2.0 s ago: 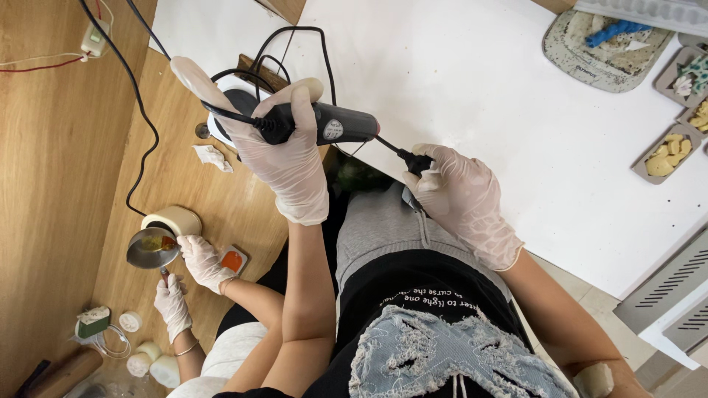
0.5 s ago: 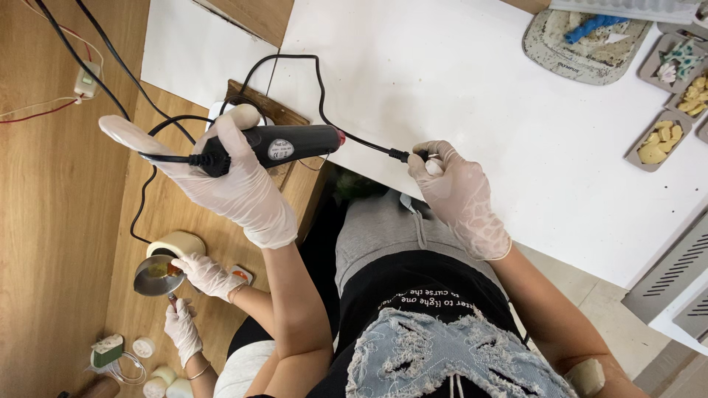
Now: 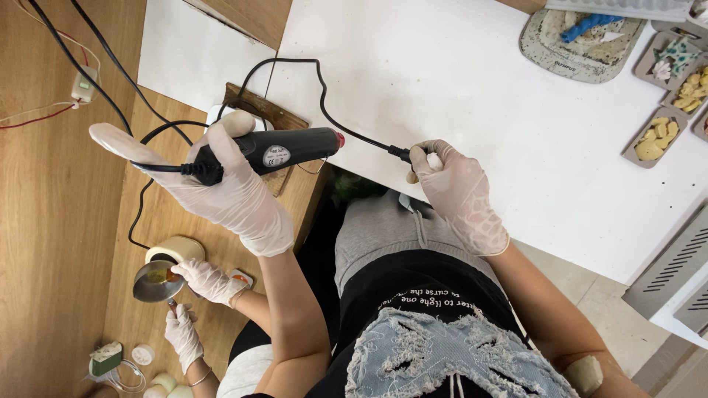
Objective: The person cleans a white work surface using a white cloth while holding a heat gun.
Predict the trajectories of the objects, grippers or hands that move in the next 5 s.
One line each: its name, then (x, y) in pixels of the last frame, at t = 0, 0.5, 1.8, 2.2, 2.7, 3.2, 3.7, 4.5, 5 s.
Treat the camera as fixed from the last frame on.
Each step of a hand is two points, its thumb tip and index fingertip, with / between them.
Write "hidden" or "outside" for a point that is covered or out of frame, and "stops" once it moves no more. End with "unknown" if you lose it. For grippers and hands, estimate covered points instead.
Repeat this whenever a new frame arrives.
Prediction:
black heat gun with red nozzle: (272, 150) (253, 145) (265, 144) (265, 144) (263, 145) (261, 145) (255, 150) (264, 152) (270, 150)
crumpled white cloth: (434, 161) (438, 158) (443, 158) (443, 158) (441, 160) (405, 196) (404, 196) (393, 205) (396, 206)
black power cord with plug: (405, 155) (409, 159) (412, 160) (413, 160) (411, 161) (393, 166) (398, 166) (388, 175) (389, 176)
left hand: (220, 127)/(101, 131) (193, 123)/(76, 137) (204, 125)/(91, 130) (203, 123)/(88, 129) (203, 126)/(93, 133) (199, 126)/(91, 129) (188, 129)/(102, 126) (192, 126)/(127, 112) (206, 120)/(150, 105)
right hand: (413, 151)/(412, 160) (419, 152)/(416, 161) (421, 147)/(418, 161) (421, 148)/(418, 162) (418, 150)/(417, 161) (393, 198)/(386, 178) (395, 202)/(385, 176) (385, 196)/(385, 178) (388, 202)/(386, 184)

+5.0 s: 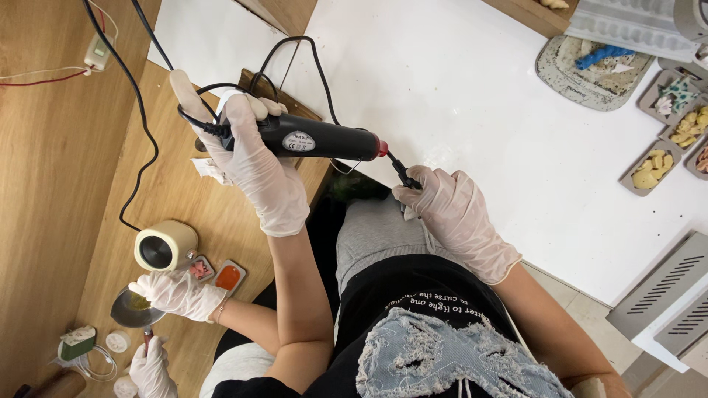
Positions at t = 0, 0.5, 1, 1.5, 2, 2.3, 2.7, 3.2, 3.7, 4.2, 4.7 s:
black heat gun with red nozzle: (301, 138) (275, 149) (369, 144) (373, 167) (387, 141) (381, 153) stops
crumpled white cloth: (410, 209) (422, 192) (481, 149) (489, 150) (480, 155) (475, 158) (460, 162) (469, 150) (435, 145) (430, 160) (420, 157)
black power cord with plug: (407, 178) (420, 164) (455, 140) (453, 131) (446, 136) (445, 136) (428, 140) (440, 163) (434, 176) (442, 179) (434, 174)
left hand: (240, 99)/(176, 76) (201, 109)/(163, 86) (316, 111)/(310, 96) (347, 104)/(333, 107) (329, 97)/(341, 105) (342, 106)/(326, 108) (410, 131)/(415, 123) (462, 162)/(463, 158) (455, 180)/(447, 167) (453, 197)/(432, 173) (444, 195)/(439, 169)
right hand: (403, 204)/(403, 185) (418, 192)/(410, 175) (443, 153)/(450, 131) (463, 132)/(456, 122) (465, 133)/(454, 134) (462, 133)/(449, 137) (438, 140)/(433, 137) (476, 143)/(471, 113) (431, 149)/(451, 147) (430, 158)/(425, 164) (419, 145)/(411, 158)

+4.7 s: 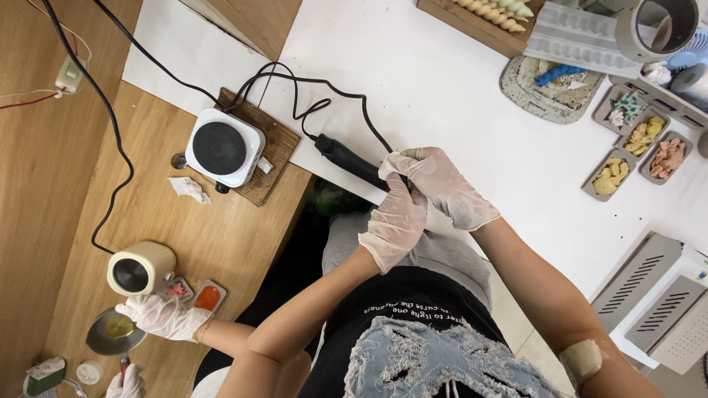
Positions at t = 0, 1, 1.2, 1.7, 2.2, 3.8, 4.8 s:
crumpled white cloth: (391, 168) (388, 162) (378, 168) (384, 148) (366, 128) (383, 127) (447, 175)
black power cord with plug: (407, 185) (414, 187) (412, 197) (423, 207) (425, 215) (232, 165) hidden
left hand: (417, 204)/(411, 179) (416, 213)/(415, 192) (432, 221)/(435, 213) (425, 232)/(423, 214) (424, 245)/(425, 229) (208, 162)/(235, 142) (194, 42)/(179, 56)
right hand: (389, 157)/(383, 170) (389, 155)/(388, 164) (377, 164)/(379, 165) (378, 136)/(376, 146) (366, 113)/(357, 122) (384, 108)/(381, 119) (454, 162)/(451, 169)

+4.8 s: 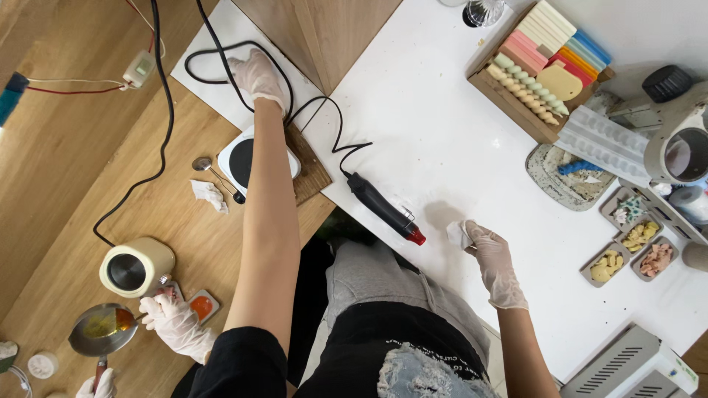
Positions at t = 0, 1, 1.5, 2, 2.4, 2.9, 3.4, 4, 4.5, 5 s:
black heat gun with red nozzle: (385, 209) (362, 215) (240, 314) (189, 252) (182, 217) (221, 189) (228, 190) (240, 175) (251, 139) (264, 123)
crumpled white cloth: (459, 233) (452, 238) (443, 233) (437, 237) (431, 235) (403, 219) (366, 205) (372, 207) (398, 218) (428, 222)
left hand: (257, 57)/(235, 64) (366, 192)/(345, 185) (71, 374)/(169, 290) (164, 245)/(131, 256) (159, 201)/(121, 213) (194, 171)/(188, 176) (196, 179)/(192, 185) (214, 165)/(205, 176) (232, 115)/(225, 121) (249, 95)/(246, 98)
right hand: (469, 223)/(462, 228) (455, 226)/(445, 231) (449, 223)/(443, 228) (442, 225)/(436, 229) (437, 222)/(433, 226) (403, 214)/(400, 212) (367, 194)/(361, 194) (372, 206)/(371, 196) (396, 216)/(396, 206) (427, 221)/(429, 212)

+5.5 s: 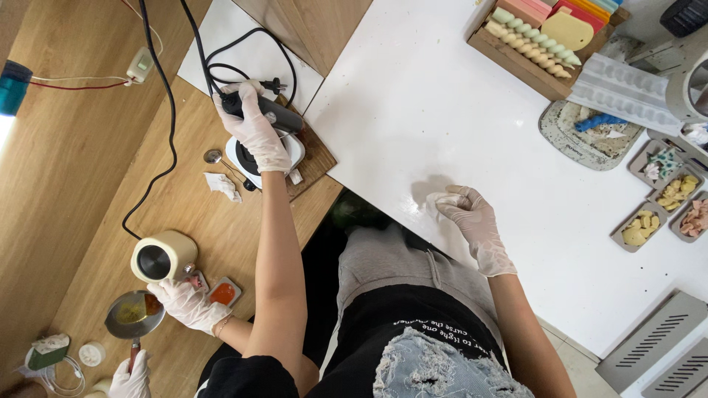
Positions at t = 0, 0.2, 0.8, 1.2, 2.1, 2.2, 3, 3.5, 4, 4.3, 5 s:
black heat gun with red nozzle: (264, 112) (267, 112) (266, 113) (249, 110) (227, 114) (226, 113) (228, 114) (229, 117) (231, 119) (226, 118) (253, 106)
crumpled white cloth: (445, 203) (438, 200) (430, 202) (378, 158) (309, 158) (309, 156) (304, 151) (317, 153) (305, 142) (284, 113) (319, 164)
left hand: (246, 84)/(241, 88) (250, 83)/(243, 87) (244, 86)/(239, 91) (225, 89)/(220, 93) (202, 104)/(189, 109) (202, 105)/(189, 111) (203, 107)/(190, 113) (206, 108)/(193, 116) (202, 113)/(190, 120) (199, 114)/(184, 121) (240, 93)/(228, 93)
right hand: (439, 206)/(447, 189) (438, 205)/(442, 194) (425, 199)/(426, 193) (376, 155)/(374, 152) (318, 159)/(304, 149) (319, 163)/(301, 152) (317, 157)/(298, 155) (334, 163)/(312, 150) (322, 159)/(302, 141) (298, 138)/(282, 116) (330, 175)/(318, 164)

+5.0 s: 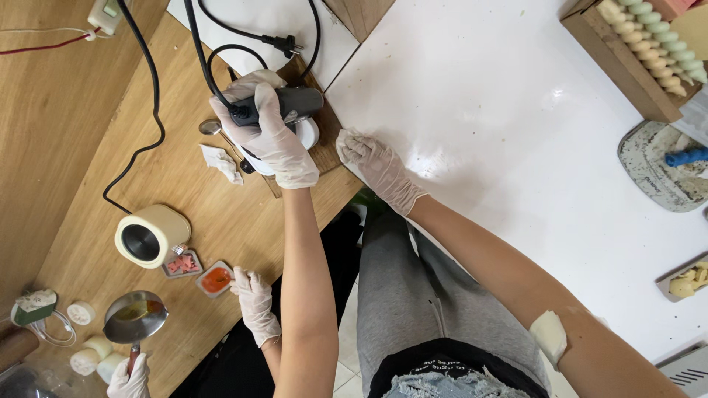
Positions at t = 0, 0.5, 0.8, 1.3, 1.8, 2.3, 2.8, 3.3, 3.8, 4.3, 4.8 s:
black heat gun with red nozzle: (280, 106) (283, 102) (283, 106) (281, 111) (281, 114) (281, 116) (263, 90) (307, 67) (305, 63) (309, 64) (317, 71)
crumpled white cloth: (347, 145) (349, 145) (341, 125) (340, 131) (332, 120) (335, 139) (383, 211) (556, 252) (567, 250) (558, 249) (545, 249)
left hand: (264, 88)/(248, 87) (267, 82)/(249, 83) (264, 88)/(246, 90) (262, 95)/(242, 98) (258, 99)/(237, 100) (257, 102)/(237, 99) (227, 66)/(196, 64) (231, 4)/outside (257, 15)/(236, 5) (249, 3)/(257, 10) (260, 13)/(274, 23)
right hand: (358, 159)/(345, 146) (361, 162)/(349, 146) (345, 154)/(342, 124) (345, 160)/(340, 130) (341, 148)/(336, 114) (340, 160)/(330, 132) (390, 219)/(381, 209) (559, 256)/(573, 237) (582, 258)/(587, 242) (570, 258)/(572, 237) (559, 256)/(573, 231)

